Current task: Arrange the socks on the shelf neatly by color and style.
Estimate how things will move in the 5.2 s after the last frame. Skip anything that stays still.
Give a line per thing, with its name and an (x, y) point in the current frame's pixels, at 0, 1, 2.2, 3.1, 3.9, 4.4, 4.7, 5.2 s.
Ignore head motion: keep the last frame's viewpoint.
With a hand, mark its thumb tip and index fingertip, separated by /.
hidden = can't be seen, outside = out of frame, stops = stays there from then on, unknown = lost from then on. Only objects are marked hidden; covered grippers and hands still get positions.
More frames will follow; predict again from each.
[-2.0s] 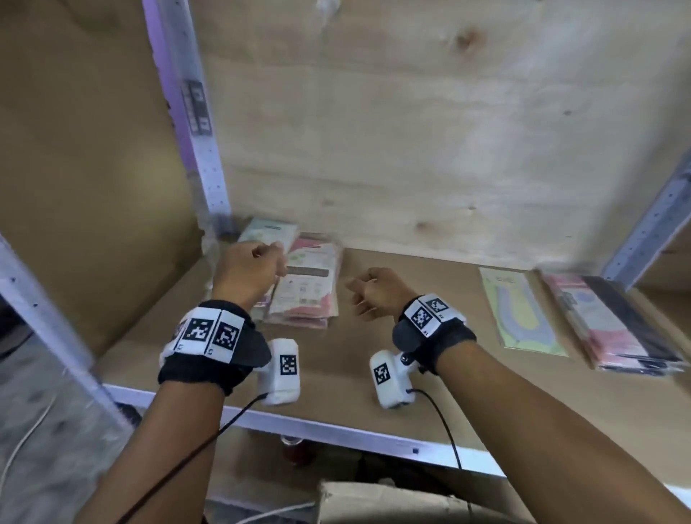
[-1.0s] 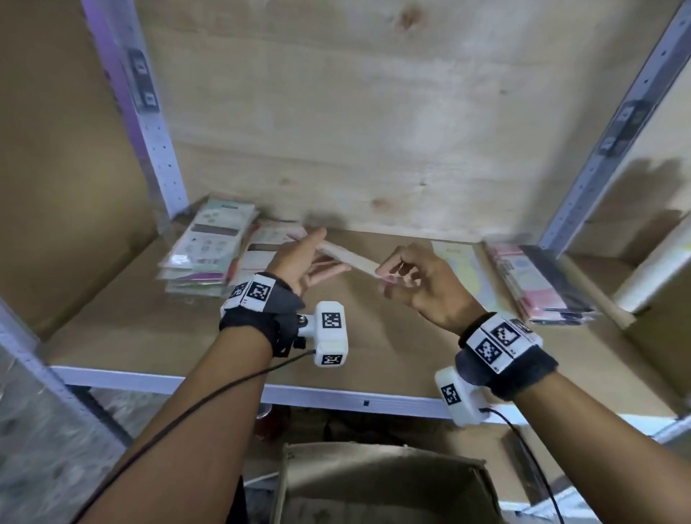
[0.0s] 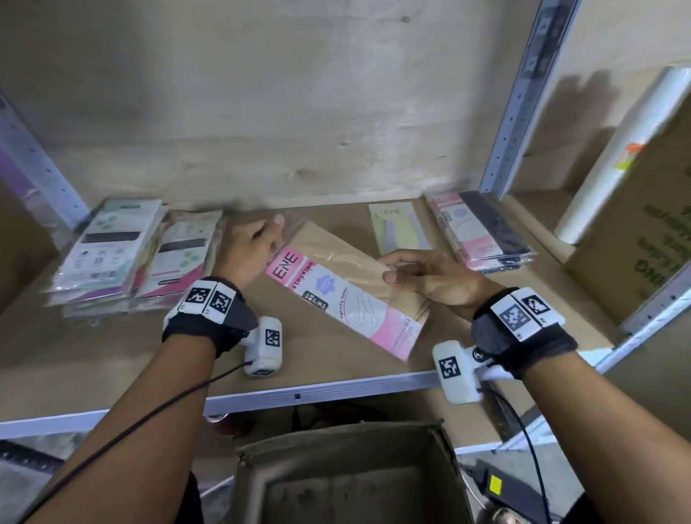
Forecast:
beige sock pack with pink label: (348, 286) (344, 289) (321, 263) (335, 251) (325, 236) stops
black sock pack with pink label: (180, 254) (180, 254) (180, 254) (180, 254) (180, 254) (193, 252) (211, 246) (301, 263)
left hand: (279, 215)/(272, 249) (256, 212)/(270, 249) (322, 284)/(298, 291) (326, 286)/(323, 275) (142, 237)/(146, 237) (127, 245)/(133, 252) (162, 212)/(175, 231) (253, 223)/(259, 226)
right hand: (386, 278)/(376, 269) (387, 280)/(379, 271) (351, 285)/(356, 283) (363, 270)/(367, 265) (219, 255)/(225, 263) (201, 267)/(204, 263) (229, 258)/(225, 243) (331, 258)/(334, 241)

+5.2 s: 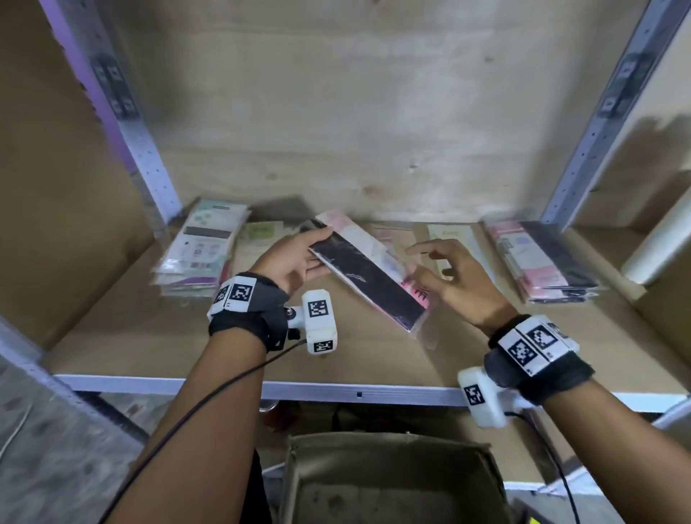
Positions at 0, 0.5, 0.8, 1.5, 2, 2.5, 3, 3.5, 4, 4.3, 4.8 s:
black sock pack with pink label: (369, 271) (393, 296) (382, 258) (413, 228) (425, 241) (413, 253) (384, 291) (389, 287) (461, 227) (528, 220) (542, 243)
left hand: (333, 231)/(334, 234) (354, 239)/(350, 247) (335, 240)/(330, 245) (379, 256)/(385, 252) (402, 278)/(396, 277) (394, 256)/(382, 259) (337, 217)/(333, 241) (329, 222)/(334, 246) (464, 266)/(463, 257) (526, 253)/(519, 247) (541, 271)/(526, 263)
right hand: (406, 269)/(407, 254) (440, 295)/(428, 279) (449, 276)/(448, 272) (426, 266)/(433, 269) (431, 285)/(431, 275) (437, 293)/(428, 282) (446, 310)/(431, 290) (457, 301)/(445, 297) (503, 263)/(503, 264) (570, 249)/(583, 244) (587, 270)/(593, 263)

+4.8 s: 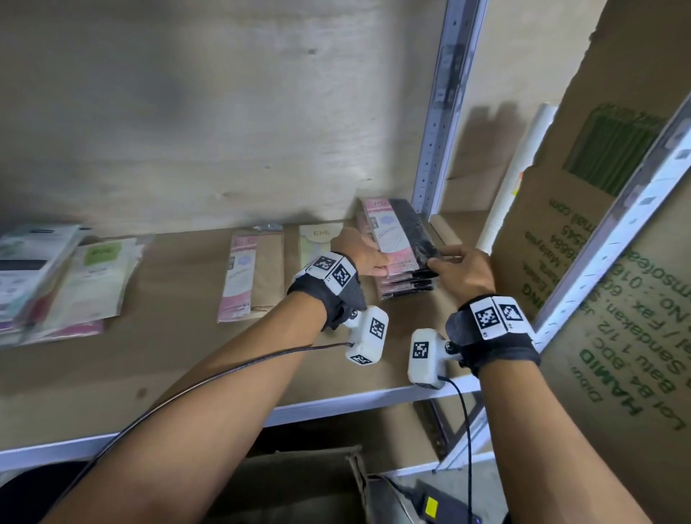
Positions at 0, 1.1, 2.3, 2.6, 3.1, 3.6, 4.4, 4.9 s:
green pack of pink liner socks: (93, 283) (93, 283) (90, 282) (120, 279) (145, 273) (230, 280) (239, 310) (266, 274)
left hand: (390, 264)/(382, 256) (340, 227)/(334, 240) (7, 260)/(16, 264) (13, 264)/(15, 268) (133, 237)/(143, 255) (191, 254)/(195, 247) (176, 251)/(194, 264) (251, 297)/(250, 291)
right hand: (431, 258)/(438, 251) (428, 254)/(435, 244) (98, 306)/(108, 295) (131, 295)/(141, 295) (175, 312)/(167, 297) (250, 278)/(260, 269) (268, 306)/(277, 319) (288, 297)/(294, 285)

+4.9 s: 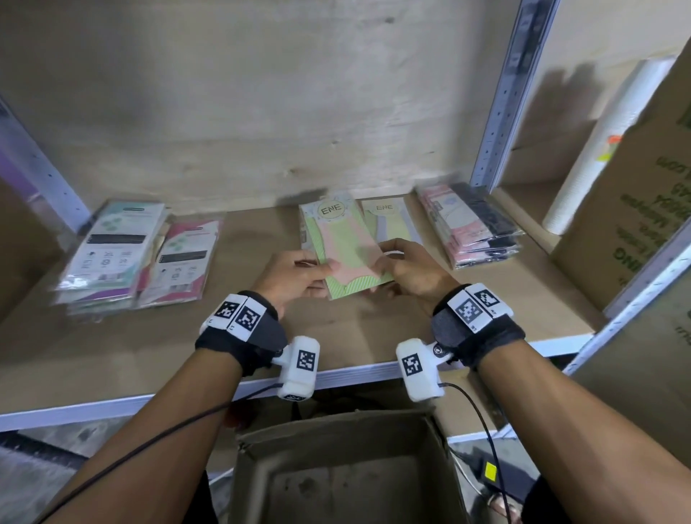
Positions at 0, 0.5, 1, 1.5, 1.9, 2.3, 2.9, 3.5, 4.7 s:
green pack of pink liner socks: (345, 244) (387, 216) (393, 232) (389, 226) stops
beige sock pack with pink label: (180, 261) (180, 261) (180, 261) (180, 261) (180, 261) (180, 261) (186, 259) (201, 237) (336, 280)
left hand: (336, 265)/(332, 261) (367, 245)/(361, 230) (377, 253)/(367, 242) (387, 244)/(373, 228) (369, 228)/(362, 217) (219, 204)/(224, 209) (96, 236)/(95, 243) (142, 206)/(165, 234) (265, 217)/(263, 241)
right hand: (373, 265)/(374, 254) (410, 240)/(421, 230) (413, 248)/(423, 240) (409, 250)/(420, 228) (409, 245)/(418, 224) (334, 260)/(339, 259) (188, 267)/(201, 266) (221, 245)/(215, 238) (371, 278)/(360, 260)

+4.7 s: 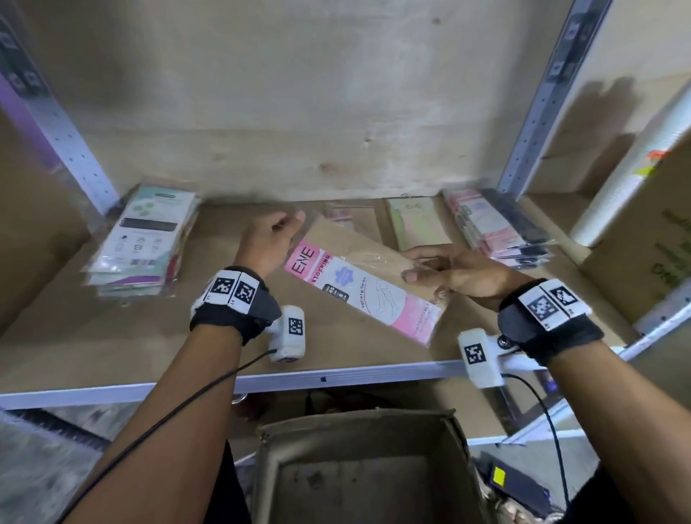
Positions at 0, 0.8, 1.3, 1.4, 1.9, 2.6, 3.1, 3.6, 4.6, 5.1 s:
beige sock pack with pink label: (367, 279) (341, 279) (350, 241) (349, 239) (352, 228) (357, 239) (337, 244) stops
fishnet stocking pack with blue label: (146, 230) (146, 230) (146, 230) (146, 230) (146, 230) (146, 230) (146, 230) (146, 230) (255, 231) (312, 248)
left hand: (302, 212)/(297, 236) (236, 203)/(261, 236) (346, 273)/(341, 270) (344, 271)/(339, 266) (336, 260)/(328, 252) (338, 270)/(330, 258) (267, 235)/(268, 237) (74, 232)/(86, 237) (224, 215)/(222, 224) (287, 224)/(289, 224)
right hand: (407, 279)/(395, 261) (397, 283)/(387, 277) (376, 257)/(392, 248) (378, 261)/(389, 247) (376, 265)/(383, 244) (381, 271)/(391, 245) (363, 254)/(360, 250) (178, 235)/(192, 242) (281, 244)/(278, 244) (364, 250)/(362, 235)

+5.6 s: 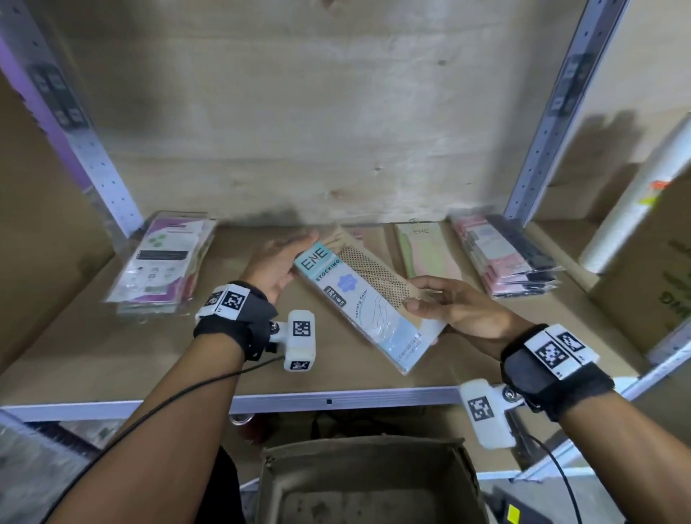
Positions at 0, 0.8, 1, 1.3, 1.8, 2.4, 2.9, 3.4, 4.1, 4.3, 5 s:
fishnet stocking pack with blue label: (369, 299) (366, 304) (368, 303) (404, 270) (407, 282) (315, 254) (296, 268) (277, 263) stops
purple and white sock pack: (161, 259) (161, 259) (161, 259) (161, 259) (161, 259) (161, 259) (161, 259) (161, 259) (161, 259) (167, 257) (187, 234)
left hand: (317, 236)/(320, 241) (317, 227)/(325, 245) (310, 220)/(327, 247) (325, 225)/(352, 263) (378, 303)/(384, 306) (293, 279)/(294, 276) (281, 284)/(274, 289) (268, 267)/(259, 278) (142, 262)/(143, 266) (133, 269)/(136, 280) (157, 200)/(189, 223)
right hand: (411, 307)/(401, 295) (414, 319)/(401, 305) (416, 315)/(405, 304) (433, 295)/(440, 285) (420, 316)/(420, 301) (331, 274)/(345, 266) (314, 289)/(329, 280) (313, 280)/(327, 269) (180, 252)/(200, 256) (169, 281)/(181, 272) (245, 257)/(236, 249)

